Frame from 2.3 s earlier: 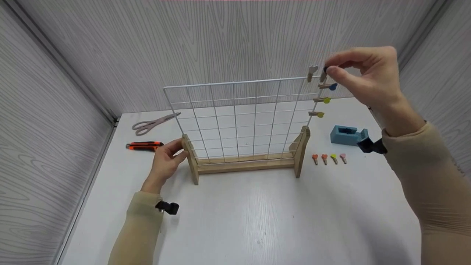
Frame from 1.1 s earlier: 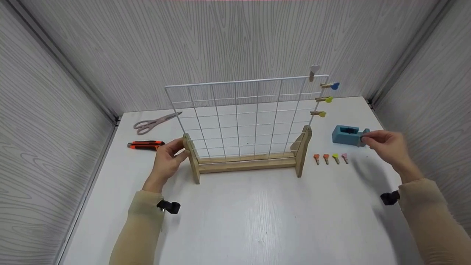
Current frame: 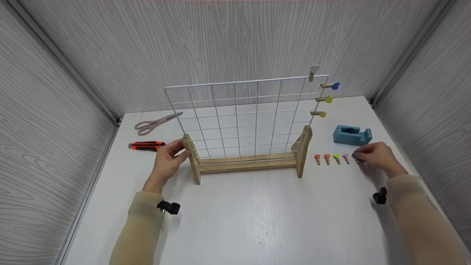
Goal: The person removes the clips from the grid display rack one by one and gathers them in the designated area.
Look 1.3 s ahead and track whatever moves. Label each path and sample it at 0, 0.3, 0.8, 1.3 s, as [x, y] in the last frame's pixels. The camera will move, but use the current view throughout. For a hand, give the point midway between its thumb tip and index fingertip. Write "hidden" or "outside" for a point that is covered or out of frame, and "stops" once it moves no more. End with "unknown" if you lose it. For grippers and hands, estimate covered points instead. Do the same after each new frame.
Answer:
right hand: [352, 151] [353, 150] [355, 136] [350, 97]

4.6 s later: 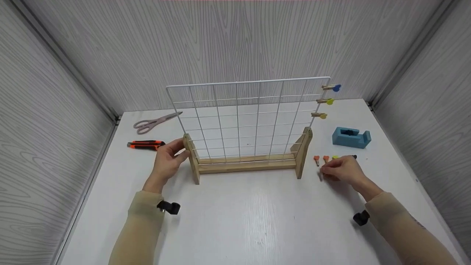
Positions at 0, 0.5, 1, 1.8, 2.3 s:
right hand: [318, 165] [315, 168] [320, 163] [340, 108] [333, 85]

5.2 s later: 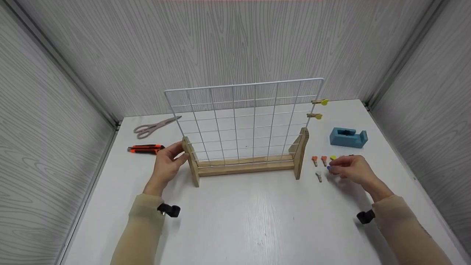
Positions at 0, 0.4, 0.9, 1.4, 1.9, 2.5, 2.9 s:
right hand: [326, 162] [323, 166] [325, 166] [328, 142] [334, 108] [323, 99] [324, 97]

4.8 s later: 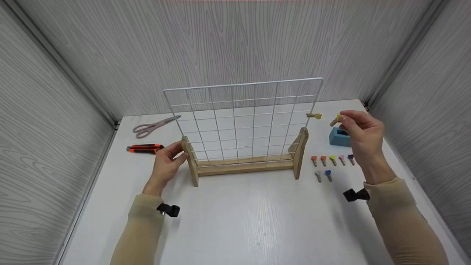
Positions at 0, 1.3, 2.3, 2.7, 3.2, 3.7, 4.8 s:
wooden clip with lime-yellow heart: [336, 120] [339, 176] stops
right hand: [337, 113] [335, 167] [336, 164] [336, 156] [327, 139] [321, 118] [314, 113]

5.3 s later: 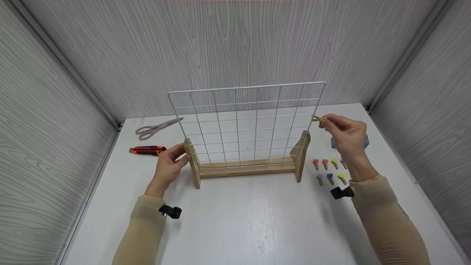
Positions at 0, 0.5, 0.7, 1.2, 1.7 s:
wooden clip with yellow heart: [319, 119] [329, 121] [334, 123] [349, 134] [358, 150]
right hand: [319, 116] [330, 118] [337, 119] [352, 128] [357, 142]

